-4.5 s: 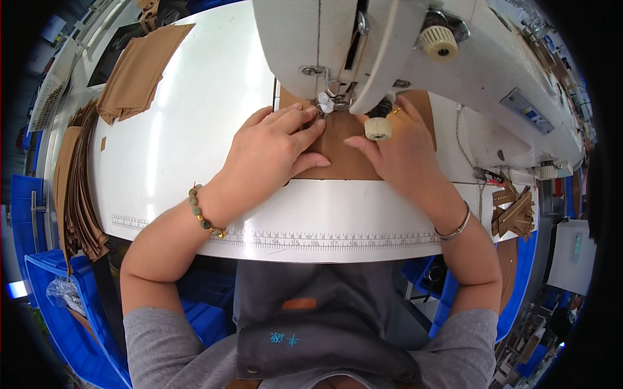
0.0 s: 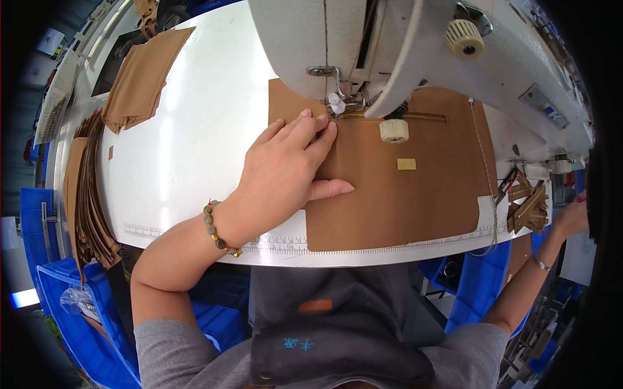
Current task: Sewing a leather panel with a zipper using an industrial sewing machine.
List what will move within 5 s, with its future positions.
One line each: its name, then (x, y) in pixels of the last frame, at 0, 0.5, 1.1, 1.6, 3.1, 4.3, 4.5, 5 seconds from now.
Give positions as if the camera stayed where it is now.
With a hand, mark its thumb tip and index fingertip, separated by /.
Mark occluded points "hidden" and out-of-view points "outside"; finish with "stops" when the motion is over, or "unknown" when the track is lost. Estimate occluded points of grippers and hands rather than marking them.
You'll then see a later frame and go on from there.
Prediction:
brown leather panel with gold zipper: (387, 167) (382, 165) (388, 159) (387, 155) (399, 148) (364, 221) (359, 219) (358, 220)
red and black thread snips: (506, 183) (506, 183) (506, 183) (506, 183) (506, 183) (497, 188) (376, 189) (343, 154)
left hand: (340, 187)/(330, 125) (339, 184)/(328, 122) (342, 183)/(329, 120) (343, 180)/(328, 120) (326, 170)/(330, 125) (319, 285)/(318, 236) (323, 277)/(320, 234) (329, 279)/(323, 236)

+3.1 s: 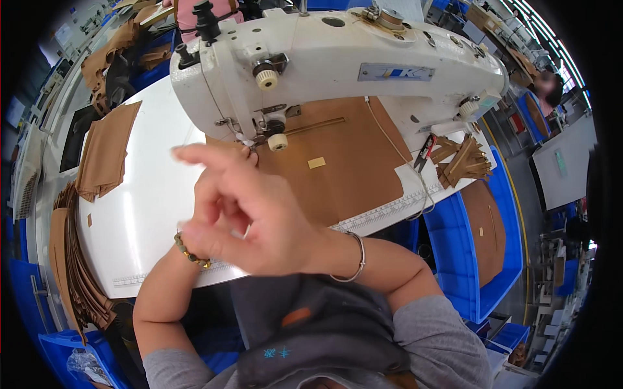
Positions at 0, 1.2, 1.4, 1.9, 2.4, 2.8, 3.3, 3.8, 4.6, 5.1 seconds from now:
brown leather panel with gold zipper: (319, 160) (312, 230) (307, 229) (306, 230) (310, 235) (427, 201) (489, 220) (489, 220) hidden hidden
red and black thread snips: (424, 153) (412, 157) (307, 197) (274, 179) (415, 154) stops
left hand: (261, 193)/(255, 159) (289, 291)/(272, 248) (289, 283)/(272, 245) (294, 283)/(275, 246) (284, 279)/(259, 243) (246, 282)/(215, 240) unknown
right hand: (193, 226)/(188, 181) (406, 171)/(401, 149) (314, 205)/(304, 190) (286, 180)/(277, 171) (314, 201)/(328, 181) (480, 219)/(489, 214) (498, 170)/(500, 163) (479, 146)/(474, 136) (325, 202)/(312, 185) (315, 216)/(315, 193)

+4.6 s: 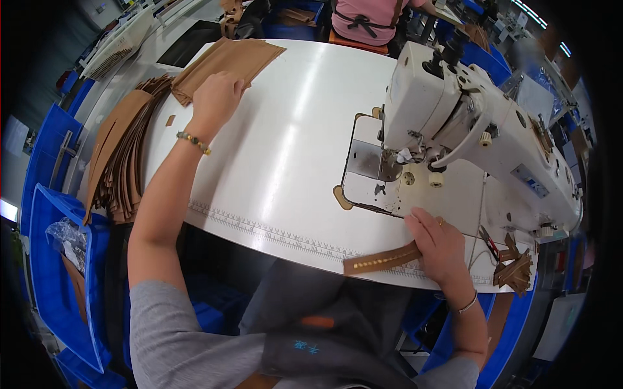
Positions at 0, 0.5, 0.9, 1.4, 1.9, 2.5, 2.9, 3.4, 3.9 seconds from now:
brown zipper with gold teeth: (387, 260) (394, 269) (380, 272) (393, 239) (384, 242) (384, 248) (386, 248) (381, 237) (378, 233)
brown rectangular lining piece: hidden (248, 69) (339, 239) (377, 241) (377, 237) (375, 238) (374, 239) (376, 237) (383, 238)
brown rectangular lining piece: hidden (258, 53) (263, 72) stops
left hand: (240, 85)/(237, 85) (227, 64)/(234, 67) (303, 228)/(315, 228) (362, 148)/(368, 138) (319, 173)/(341, 172) (346, 130)/(344, 128) (342, 131)/(354, 121) (338, 214)/(348, 201) (364, 214)/(376, 189)
right hand: (409, 240)/(410, 221) (396, 247)/(411, 229) (381, 252)/(384, 234) (386, 225)/(392, 220) (377, 228)/(391, 227) (375, 233)/(385, 228) (375, 233)/(386, 226) (384, 219)/(376, 195) (390, 214)/(386, 196)

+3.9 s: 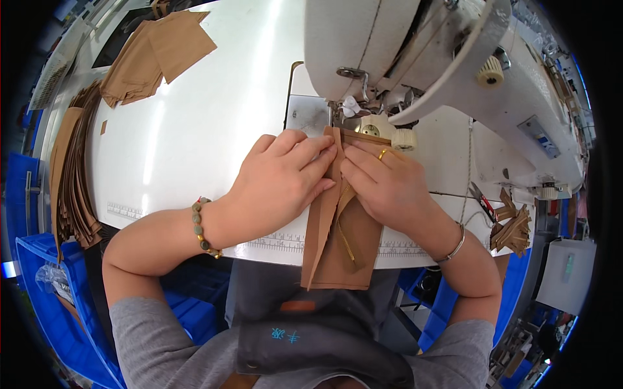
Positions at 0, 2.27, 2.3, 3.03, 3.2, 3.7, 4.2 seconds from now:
brown zipper with gold teeth: (342, 206) (355, 288) (356, 286) (344, 201) (340, 193) (336, 193) (335, 192)
brown rectangular lining piece: (349, 212) (355, 195) (355, 194) (358, 198) (357, 200) stops
left hand: (320, 185)/(331, 152) (325, 194)/(332, 151) (325, 196)/(332, 151) (320, 198)/(331, 141) (317, 199)/(326, 146) (311, 196)/(326, 148) (316, 200)/(326, 143)
right hand: (354, 180)/(345, 160) (351, 278)/(335, 252) (355, 272)/(341, 245) (347, 192)/(340, 177) (349, 178)/(345, 162) (345, 179)/(340, 159) (345, 190)/(334, 157)

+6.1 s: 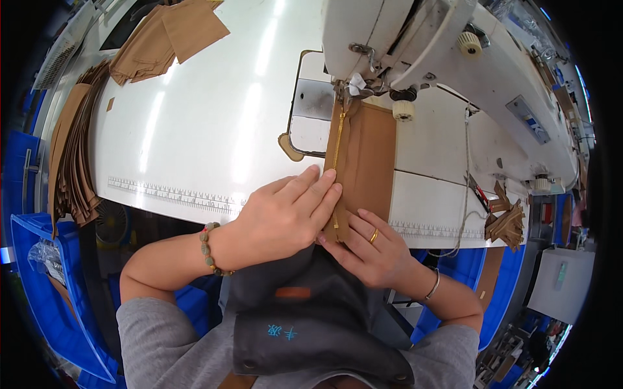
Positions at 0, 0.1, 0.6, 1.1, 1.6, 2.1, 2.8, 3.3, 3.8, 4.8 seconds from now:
brown zipper with gold teeth: (338, 165) (336, 166) (338, 166) (345, 165) (345, 173) (346, 171) (337, 172) (333, 180) (328, 218) (335, 182)
brown rectangular lining piece: (365, 165) (365, 166) (366, 165) (364, 190) (363, 180) (365, 180) (358, 176) (381, 230) (382, 234) hidden
brown leather panel with slot: hidden hidden hidden (54, 148) (54, 148) (60, 138) (150, 155) (295, 219) (304, 221) (302, 187)
left hand: (313, 215)/(336, 185) (312, 216)/(335, 184) (317, 219)/(338, 185) (323, 222)/(340, 186) (125, 150)/(116, 135) (57, 162)/(57, 165) (158, 175)/(173, 112) (344, 226)/(368, 189) (327, 163)/(333, 121) (325, 107)/(325, 82)
right hand: (339, 252)/(327, 238) (340, 251)/(329, 239) (327, 262)/(324, 235) (348, 169)/(345, 135) (343, 186)/(347, 127) (342, 188)/(347, 127) (333, 192)/(341, 130) (352, 171)/(343, 134) (337, 185)/(344, 132) (351, 180)/(341, 133)

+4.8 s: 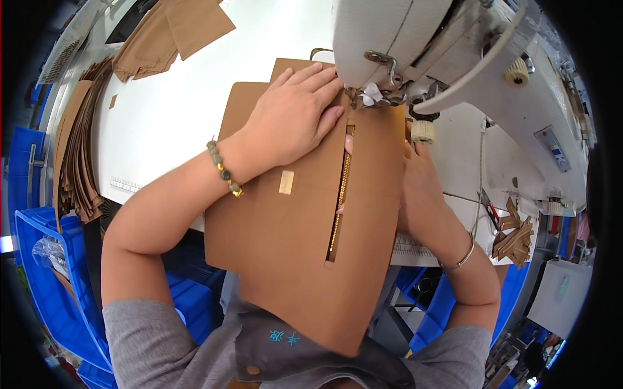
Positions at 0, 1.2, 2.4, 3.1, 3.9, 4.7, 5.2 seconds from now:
brown zipper with gold teeth: (343, 193) (342, 184) (340, 184) (342, 182) (348, 184) (349, 179) (348, 178)
brown rectangular lining piece: hidden (390, 247) (389, 247) (391, 239) (397, 239) (398, 233) (400, 215)
brown leather panel with slot: (307, 199) (308, 181) (310, 182) (308, 181) (313, 180) stops
left hand: (336, 111)/(337, 83) (327, 160)/(346, 123) (326, 152)/(346, 123) (336, 168)/(346, 124) unknown
right hand: (360, 190)/(351, 140) (359, 191)/(350, 142) (362, 188)/(354, 143) (372, 162)/(381, 138) (354, 178)/(358, 134) (360, 163)/(366, 132) (433, 102)/(428, 95)

